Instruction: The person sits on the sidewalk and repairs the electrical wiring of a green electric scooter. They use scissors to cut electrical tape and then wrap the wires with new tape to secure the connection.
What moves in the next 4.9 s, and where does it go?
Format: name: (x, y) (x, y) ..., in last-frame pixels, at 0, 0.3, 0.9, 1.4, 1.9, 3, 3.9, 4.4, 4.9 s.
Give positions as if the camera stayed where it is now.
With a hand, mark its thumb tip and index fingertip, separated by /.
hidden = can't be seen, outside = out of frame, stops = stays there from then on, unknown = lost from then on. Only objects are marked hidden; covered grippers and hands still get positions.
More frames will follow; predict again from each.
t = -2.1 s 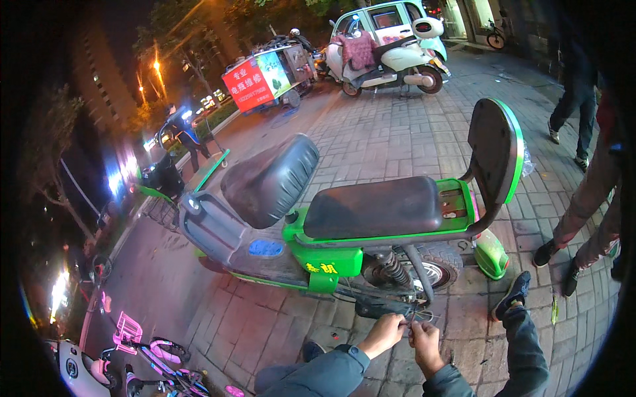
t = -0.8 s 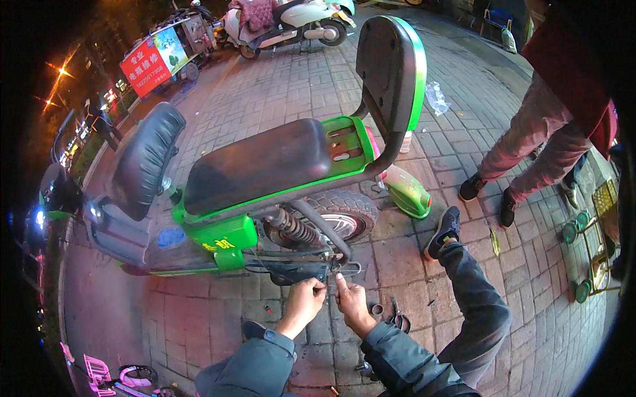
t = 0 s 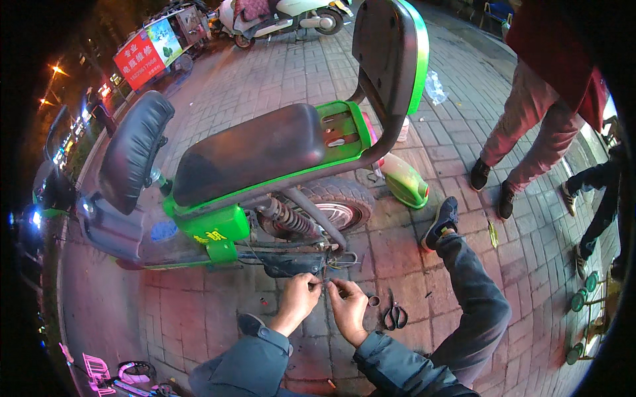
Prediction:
right hand: (330, 283)/(334, 284) (323, 280)/(323, 280) (320, 275)/(314, 277) (317, 278)/(313, 282) (322, 278)/(313, 280) (316, 278)/(317, 287) (319, 278)/(316, 280) (320, 278)/(316, 280) (376, 285)/(378, 289)

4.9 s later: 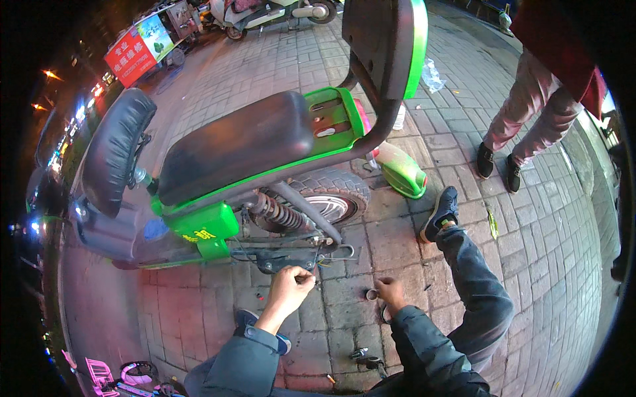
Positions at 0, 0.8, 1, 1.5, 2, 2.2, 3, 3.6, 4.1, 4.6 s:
black-handled scissors: (385, 312) (395, 298) (396, 296) (380, 286) (375, 327) outside outside outside outside outside
roll of black electrical tape: (372, 295) (372, 295) (372, 295) (371, 294) (357, 317) (369, 362) (343, 374) (316, 360) (329, 384) outside
left hand: (313, 279)/(309, 278) (309, 277)/(305, 276) (296, 271)/(284, 257) (313, 329)/(312, 318) (348, 335)/(340, 315) (357, 347)/(355, 334) (334, 334)/(339, 333) (305, 326)/(308, 321) (321, 339)/(317, 338) (326, 354)/(331, 348)
right hand: (374, 278)/(376, 283) (385, 311)/(401, 305) (385, 311)/(399, 307) (376, 299)/(383, 299) (362, 312)/(372, 301) (369, 337)/(380, 326) (364, 338)/(377, 327) (345, 393)/(348, 384) (335, 377)/(341, 382) (361, 362)/(380, 340)

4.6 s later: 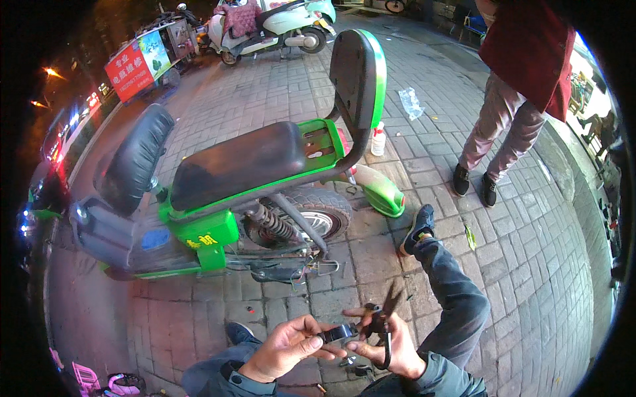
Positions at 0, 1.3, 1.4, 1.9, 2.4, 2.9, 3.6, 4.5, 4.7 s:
black-handled scissors: (382, 320) (389, 323) (389, 323) (390, 322) (386, 320) (391, 318) (344, 333) (392, 299) (390, 297)
roll of black electrical tape: (340, 333) (357, 320) (357, 319) (360, 317) (356, 317) (362, 315) (337, 325) (358, 315) (341, 312)
left hand: (317, 337)/(321, 333) (328, 329)/(329, 320) (327, 329)/(326, 321) (323, 327)/(325, 317) (324, 330)/(325, 323) (320, 340)/(320, 323) (325, 332)/(321, 324) (328, 330)/(338, 328) (316, 316)/(321, 316)
right hand: (348, 346)/(364, 327) (361, 334)/(379, 320) (362, 332)/(379, 320) (362, 331)/(377, 319) (357, 331)/(372, 319) (361, 328)/(377, 317) (347, 340)/(347, 328) (358, 323)/(362, 312) (365, 314)/(364, 310)

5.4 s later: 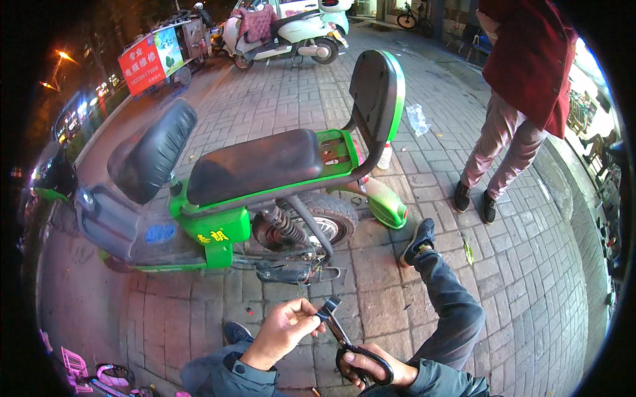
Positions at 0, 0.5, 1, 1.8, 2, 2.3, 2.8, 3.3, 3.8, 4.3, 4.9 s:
black-handled scissors: (348, 347) (410, 322) (503, 324) (448, 354) (439, 359) (386, 337) (433, 317) (418, 315) (398, 363) (371, 371) (372, 371)
roll of black electrical tape: (331, 306) (345, 322) (460, 337) (424, 342) (418, 342) (384, 328) (392, 337) (378, 335) (335, 311) (347, 325) (349, 333)
left hand: (318, 318)/(316, 321) (330, 334)/(331, 334) (378, 321)/(380, 316) (418, 356)/(407, 335) (405, 351)/(401, 339) (373, 337)/(368, 331) (332, 359)/(356, 338) (347, 344)/(356, 341) (319, 332)/(325, 328) (327, 345)/(330, 343) (329, 350)/(329, 348)
right hand: (344, 354)/(349, 373) (372, 343)/(387, 334) (459, 344)/(473, 329) (423, 356)/(441, 346) (419, 357)/(434, 349) (390, 346)/(397, 329) (400, 344)/(402, 337) (387, 343)/(388, 333) (387, 368)/(379, 373) (370, 379)/outside (373, 377)/outside

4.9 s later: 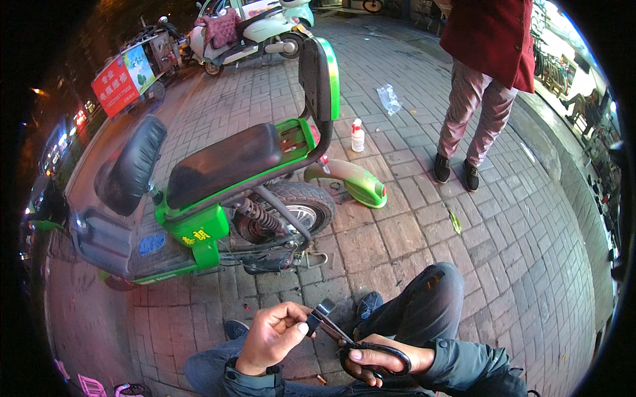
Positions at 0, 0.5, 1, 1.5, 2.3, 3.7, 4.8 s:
black-handled scissors: (352, 345) (385, 328) (463, 312) (463, 310) (391, 339) (359, 339) (418, 324)
roll of black electrical tape: (324, 309) (318, 312) (429, 318) (430, 313) (385, 307) (335, 286) (388, 335)
left hand: (306, 327)/(307, 325) (304, 325)/(306, 324) (374, 288)/(376, 283) (391, 278)/(400, 269) (371, 306)/(367, 301) (321, 304)/(321, 303) (373, 342)/(375, 339)
right hand: (351, 351)/(356, 379) (373, 344)/(376, 359) (429, 326)/(445, 320) (431, 321)/(444, 316) (396, 328)/(400, 320) (354, 345)/(358, 367) (391, 339)/(393, 320)

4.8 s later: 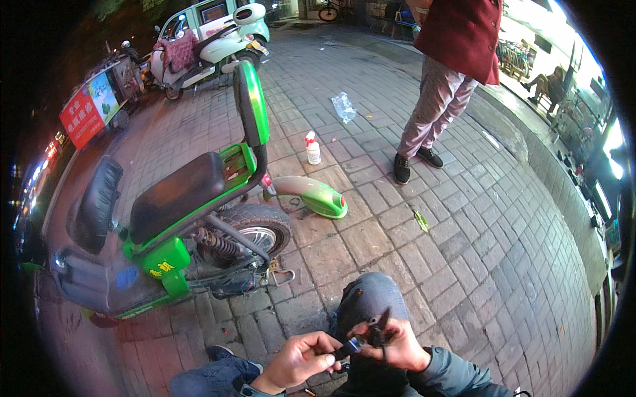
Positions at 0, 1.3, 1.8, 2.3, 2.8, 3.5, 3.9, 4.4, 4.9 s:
black-handled scissors: (382, 332) (397, 348) (358, 349) (381, 309) (358, 335) (366, 289) (350, 298) (334, 336) (303, 361)
roll of black electrical tape: (351, 347) (378, 325) (338, 341) (361, 324) (349, 327) (353, 316) (337, 325) (266, 308) (265, 318)
left hand: (335, 356)/(337, 352) (362, 334)/(356, 325) (315, 334)/(316, 332) (337, 346)/(337, 328) (337, 338)/(334, 331) (316, 360)/(323, 341) (313, 344)/(318, 340) (258, 324)/(262, 324) (251, 331)/(255, 333)
right hand: (356, 350)/(355, 332) (392, 334)/(394, 323) (357, 347)/(358, 335) (353, 314)/(363, 306) (359, 325)/(360, 313) (344, 308)/(348, 312) (330, 321)/(330, 320) (330, 351)/(323, 352) (307, 365)/(318, 393)

